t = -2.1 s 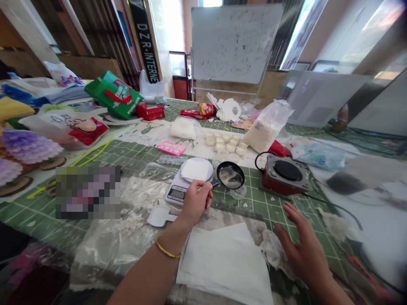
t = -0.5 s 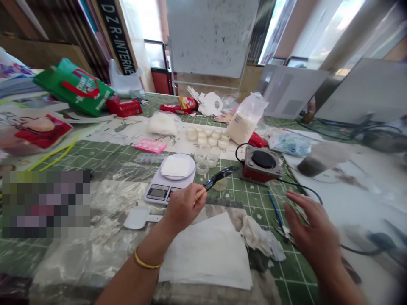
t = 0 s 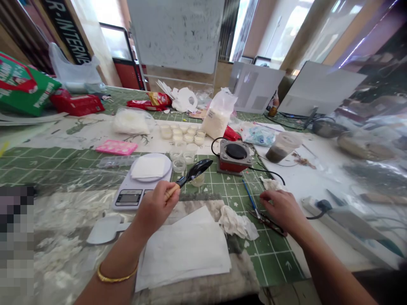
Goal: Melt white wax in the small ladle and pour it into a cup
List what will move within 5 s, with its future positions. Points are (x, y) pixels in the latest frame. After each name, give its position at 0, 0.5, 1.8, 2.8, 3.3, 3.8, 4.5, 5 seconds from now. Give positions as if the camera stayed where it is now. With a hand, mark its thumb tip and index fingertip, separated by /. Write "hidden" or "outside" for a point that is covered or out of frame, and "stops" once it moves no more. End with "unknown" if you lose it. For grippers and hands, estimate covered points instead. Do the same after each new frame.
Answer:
small black ladle with wooden handle: (195, 172) (194, 170) (193, 170) (193, 169) (194, 170) (193, 170) (192, 169) (188, 163)
thin blue stirring tool: (249, 195) (247, 188) (243, 180) (213, 173) (215, 176) (216, 170) (213, 179) (237, 208)
left hand: (178, 192)/(174, 188) (176, 190)/(172, 186) (176, 188)/(170, 183) (175, 188)/(170, 184) (176, 188)/(171, 184) (176, 188)/(171, 184) (175, 186)/(170, 182) (165, 177)/(169, 186)
right hand: (264, 198)/(261, 200) (252, 196)/(250, 193) (237, 181)/(232, 178) (210, 175)/(204, 170) (213, 174)/(208, 173) (213, 173)/(208, 171) (213, 177)/(208, 177) (250, 209)/(238, 199)

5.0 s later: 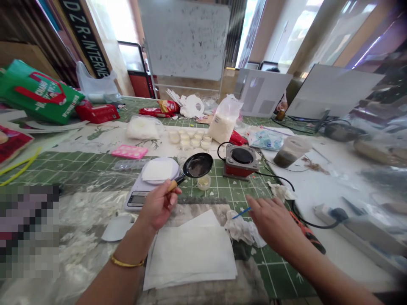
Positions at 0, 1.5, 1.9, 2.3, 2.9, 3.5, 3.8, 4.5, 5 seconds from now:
small black ladle with wooden handle: (195, 167) (204, 186) (210, 166) (220, 176) (219, 179) (214, 190) (221, 217) (212, 187) (213, 184)
thin blue stirring tool: (242, 213) hidden (268, 218) stops
crumpled white tissue: (243, 230) (204, 165) (225, 173) (230, 150) (273, 162) (225, 190) (211, 186) (217, 199) (218, 204)
left hand: (172, 180)/(176, 189) (210, 214)/(194, 220) (215, 222)/(199, 225) (229, 227)/(211, 231) (223, 231)/(211, 232) (229, 240)/(213, 242) (232, 247)/(213, 247) (224, 246)/(207, 248) (221, 238)/(209, 240)
right hand: (256, 214)/(244, 203) (211, 174)/(203, 165) (225, 180)/(220, 171) (230, 157)/(224, 150) (264, 149)/(255, 140) (226, 181)/(217, 168) (217, 188)/(207, 180) (219, 200)/(217, 196) (219, 201)/(220, 199)

